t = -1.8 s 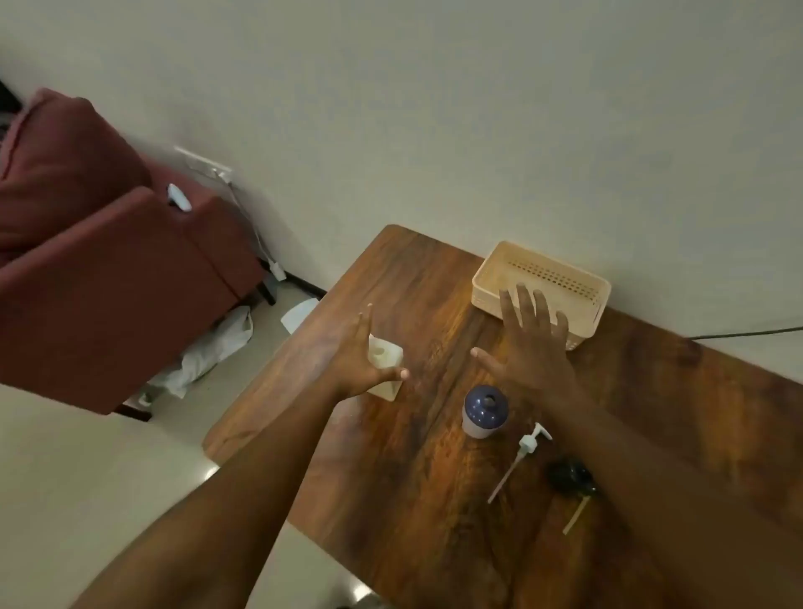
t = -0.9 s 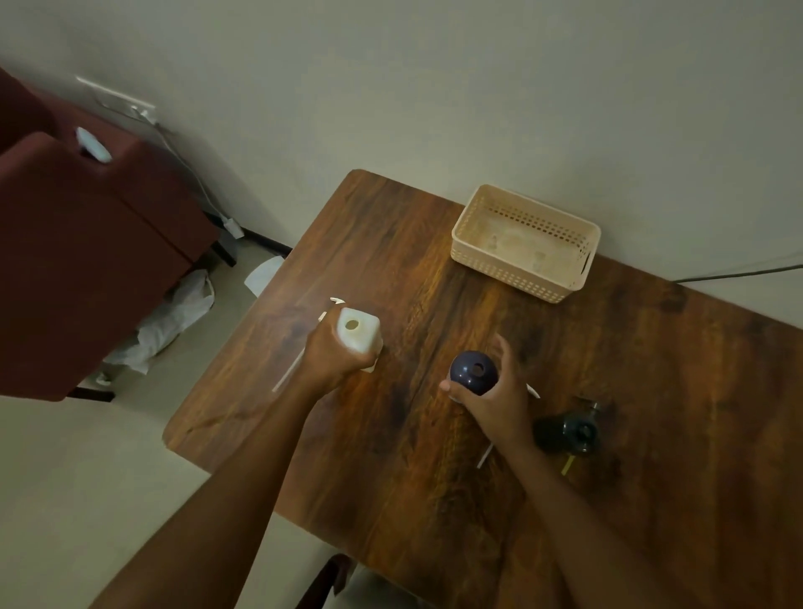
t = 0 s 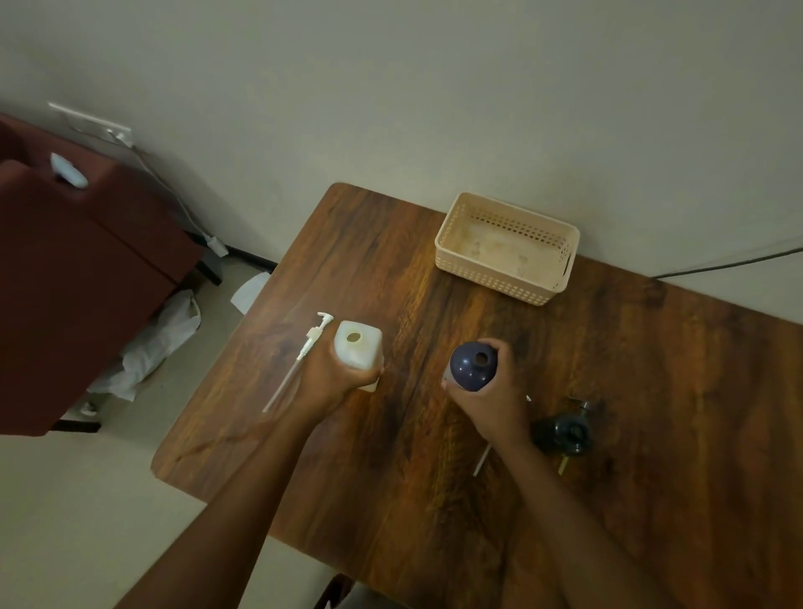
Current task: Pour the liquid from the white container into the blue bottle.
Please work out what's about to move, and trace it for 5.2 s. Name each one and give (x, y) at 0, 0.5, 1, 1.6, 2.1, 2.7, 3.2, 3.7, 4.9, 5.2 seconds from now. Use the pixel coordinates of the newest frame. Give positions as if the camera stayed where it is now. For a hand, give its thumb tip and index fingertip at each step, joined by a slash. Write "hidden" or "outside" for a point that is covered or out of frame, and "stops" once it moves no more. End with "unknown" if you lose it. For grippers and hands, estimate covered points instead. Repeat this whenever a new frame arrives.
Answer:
white translucent square container: (360, 352) (392, 304) (502, 209) hidden hidden hidden hidden hidden hidden hidden
blue bottle with pale label: (472, 368) (542, 335) (791, 272) outside outside outside outside outside outside outside
left hand: (375, 372)/(369, 337) (429, 323)/(405, 266) (553, 217)/(487, 75) unknown
right hand: (440, 384)/(478, 342) (497, 355)/(552, 273) (712, 313)/(788, 138) outside outside outside outside outside outside outside

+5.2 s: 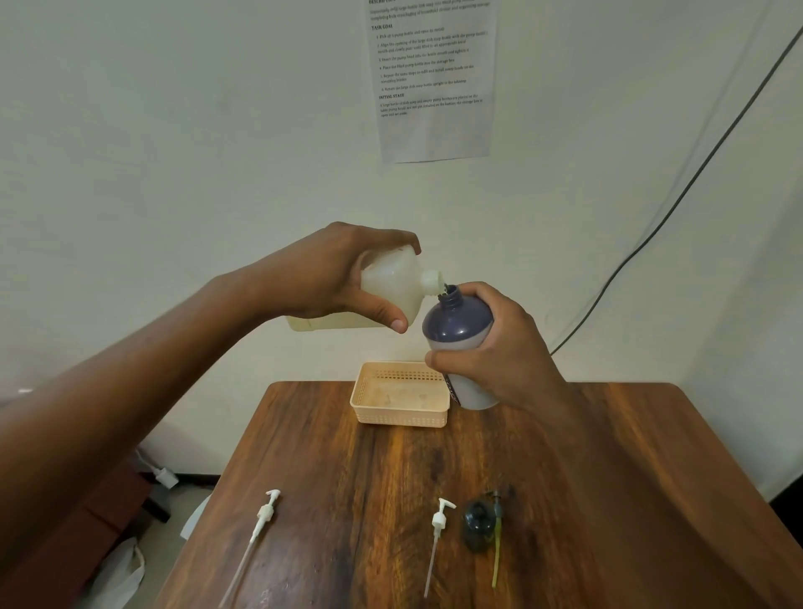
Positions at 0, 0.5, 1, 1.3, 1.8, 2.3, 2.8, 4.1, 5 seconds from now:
left hand: (413, 323)/(421, 252) (414, 324)/(422, 256) (415, 322)/(425, 251) (415, 322)/(425, 250) (416, 322)/(426, 246) (414, 324)/(427, 245) (412, 325)/(427, 246) (410, 330)/(428, 246) (406, 313)/(411, 234)
right hand: (423, 359)/(449, 292) (422, 361)/(450, 292) (425, 360)/(451, 293) (424, 360)/(452, 290) (425, 361)/(451, 292) (424, 364)/(451, 295) (423, 366)/(450, 296) (423, 371)/(450, 300) (408, 348)/(441, 285)

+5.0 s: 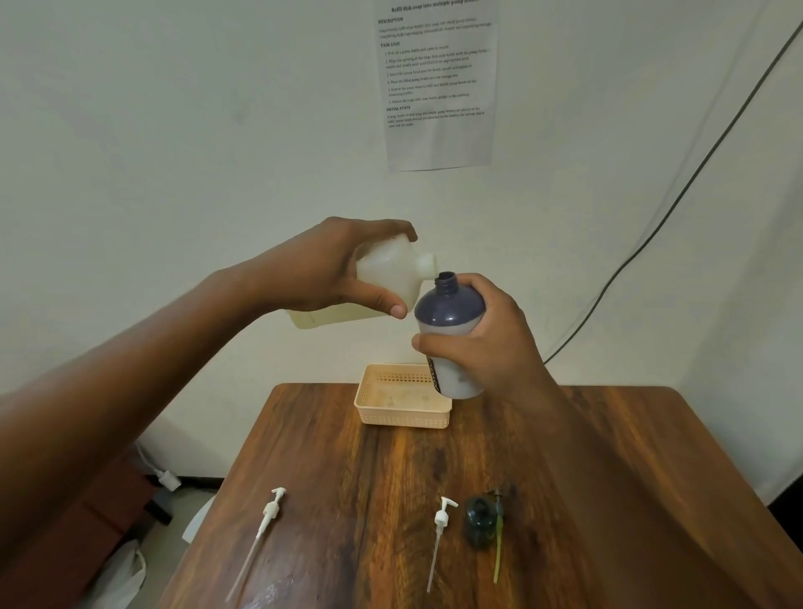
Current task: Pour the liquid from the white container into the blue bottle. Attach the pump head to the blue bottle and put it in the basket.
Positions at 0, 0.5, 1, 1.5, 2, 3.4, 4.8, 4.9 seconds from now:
white translucent square container: (366, 281) (347, 299) (317, 355) (303, 419) (307, 463) (310, 493) stops
blue bottle with pale label: (452, 337) (428, 324) (398, 354) (378, 404) (376, 432) (464, 427) (438, 377) (431, 364)
white pump head with tube: (440, 526) (440, 526) (440, 526) (440, 526) (440, 526) (440, 526) (381, 397) (374, 379)
left hand: (413, 305)/(417, 235) (379, 288)/(363, 240) (334, 352)/(325, 311) (319, 426)/(307, 389) (309, 484)/(308, 450) (418, 464)/(408, 422) (393, 396)/(389, 374) (384, 377)/(381, 353)
right hand: (414, 341)/(444, 282) (391, 325)/(422, 274) (363, 362)/(396, 306) (351, 418)/(377, 367) (352, 445)/(376, 400) (441, 435)/(467, 398) (413, 382)/(438, 344) (404, 370)/(429, 330)

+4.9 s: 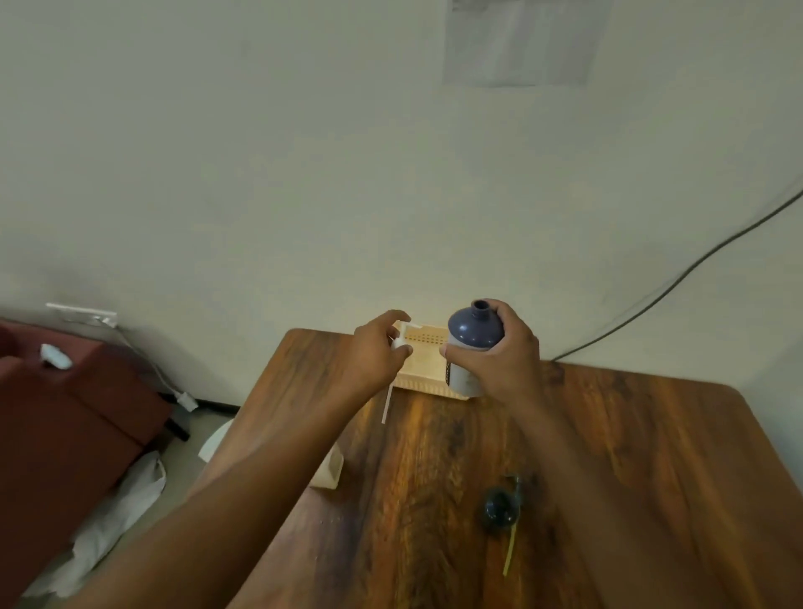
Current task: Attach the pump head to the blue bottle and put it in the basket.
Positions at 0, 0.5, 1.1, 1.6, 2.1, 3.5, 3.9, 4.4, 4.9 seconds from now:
blue bottle with pale label: (473, 348) (467, 303) (466, 297) (470, 296) (478, 284) (491, 264) (493, 270) (500, 269) (501, 262)
white pump head with tube: (398, 350) (401, 191) (478, 48) (487, 132) (489, 191) (506, 166) (511, 178) (518, 174) (523, 155)
left hand: (410, 349)/(409, 320) (419, 183)/(410, 142) (500, 38)/outside (505, 122)/(496, 60) (504, 208)/(501, 151) (523, 183)/(474, 55) (506, 187)/(494, 56) (517, 186)/(498, 63) (536, 175)/(492, 35)
right hand: (438, 352)/(476, 304) (428, 293)/(470, 248) (421, 294)/(465, 232) (427, 284)/(474, 230) (430, 271)/(473, 220) (443, 248)/(494, 189) (446, 250)/(499, 192) (449, 248)/(504, 184) (452, 243)/(502, 187)

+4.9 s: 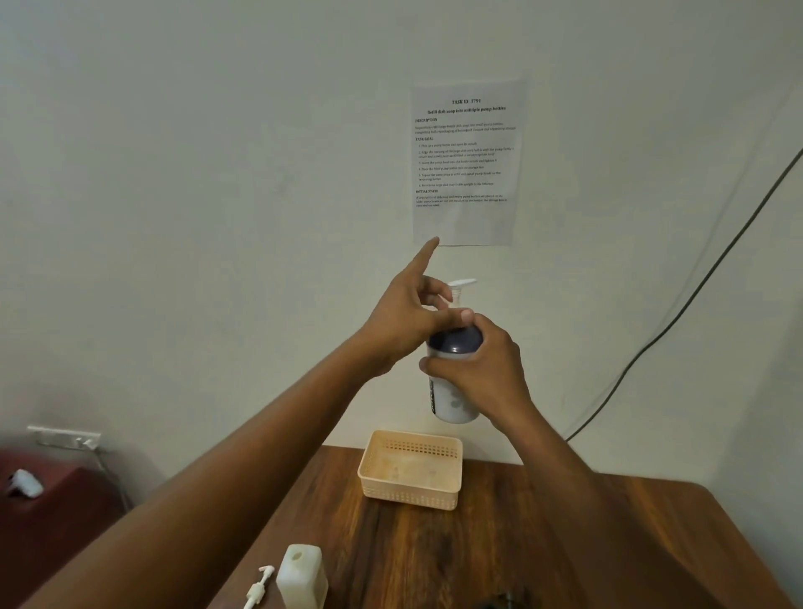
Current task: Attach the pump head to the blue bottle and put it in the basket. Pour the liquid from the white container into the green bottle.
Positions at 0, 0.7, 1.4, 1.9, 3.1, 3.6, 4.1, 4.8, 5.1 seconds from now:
blue bottle with pale label: (454, 370) (452, 378) (423, 377) (403, 385) (382, 441) (380, 445) (385, 449) stops
white pump head with tube: (457, 305) (452, 313) (424, 329) (408, 352) (386, 426) stops
left hand: (467, 315)/(434, 240) (463, 322)/(446, 334) (411, 319)/(411, 309) (371, 360)/(359, 337) (351, 441)/(338, 426) (344, 446)/(330, 431) (340, 454)/(323, 426) (317, 575)/(278, 524) (319, 592)/(308, 544)
right hand: (420, 358)/(451, 320) (414, 365)/(447, 326) (397, 371)/(423, 334) (383, 383)/(406, 351) (369, 447)/(389, 421) (365, 452)/(387, 425) (360, 461)/(388, 419) (336, 543)/(365, 472) (350, 542)/(379, 474)

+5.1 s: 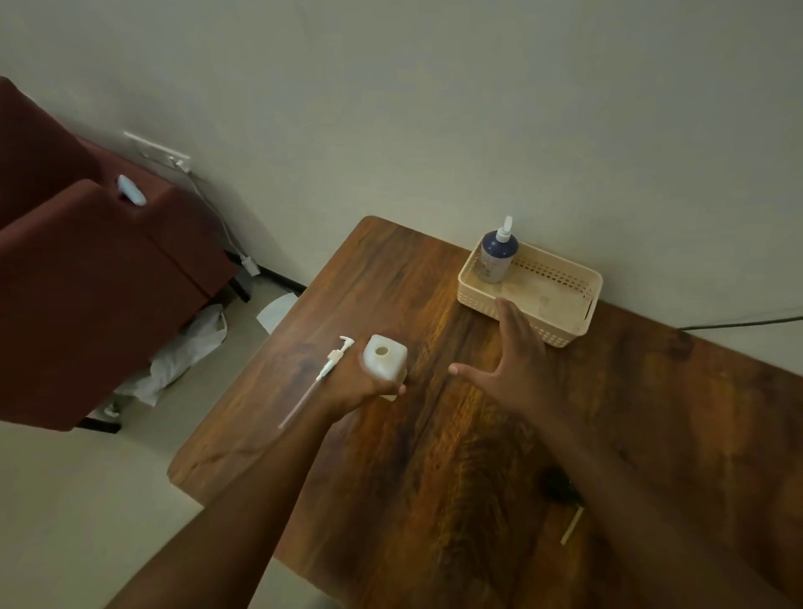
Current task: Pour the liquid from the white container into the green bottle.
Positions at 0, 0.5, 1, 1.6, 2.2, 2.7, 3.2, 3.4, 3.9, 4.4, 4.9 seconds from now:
white translucent square container: (385, 364) (414, 363) (472, 381) (494, 375) (654, 304) outside outside outside outside outside outside
dark green bottle: (557, 485) (557, 485) (557, 485) (594, 443) outside outside outside outside outside outside outside
left hand: (403, 393)/(397, 345) (433, 386)/(425, 359) (500, 415)/(488, 366) (547, 416)/(515, 349) outside/(723, 209) unknown
right hand: (449, 364)/(501, 296) (547, 386)/(607, 334) (555, 486)/(612, 432) (578, 458)/(619, 427) outside outside outside outside outside outside outside

